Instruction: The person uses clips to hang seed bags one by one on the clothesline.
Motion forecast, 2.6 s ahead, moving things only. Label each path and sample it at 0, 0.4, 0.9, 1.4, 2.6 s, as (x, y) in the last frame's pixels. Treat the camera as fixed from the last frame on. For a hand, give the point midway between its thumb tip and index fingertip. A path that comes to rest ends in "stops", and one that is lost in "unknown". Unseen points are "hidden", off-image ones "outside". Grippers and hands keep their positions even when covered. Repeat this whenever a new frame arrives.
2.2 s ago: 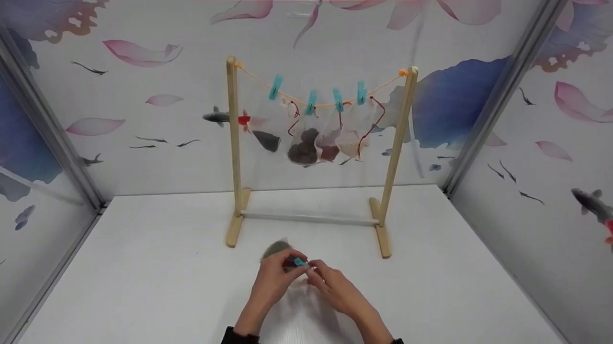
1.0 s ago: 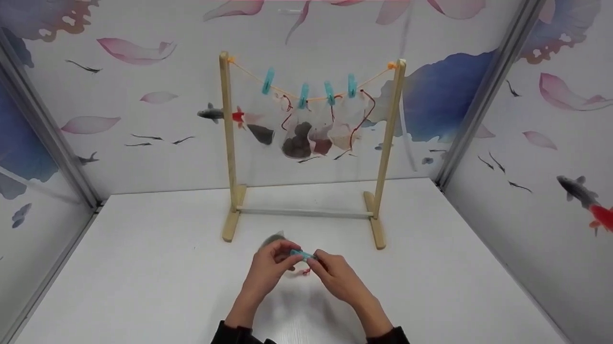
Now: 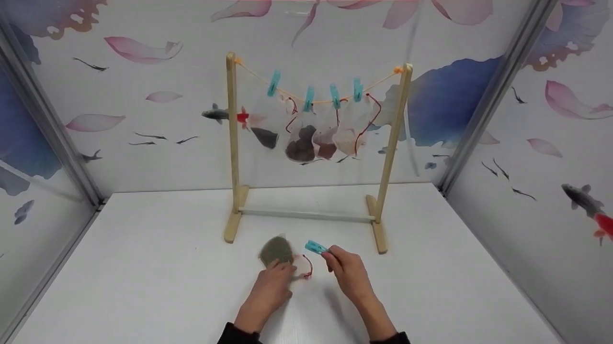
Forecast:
mesh bag of green seeds: (281, 256) (281, 265) (295, 271) (286, 261) (350, 165)
blue clothespin: (316, 248) (320, 246) (323, 244) (333, 212) (380, 90)
left hand: (297, 279) (297, 279) (302, 264) (295, 241) (357, 142)
right hand: (328, 259) (331, 256) (334, 254) (346, 222) (400, 91)

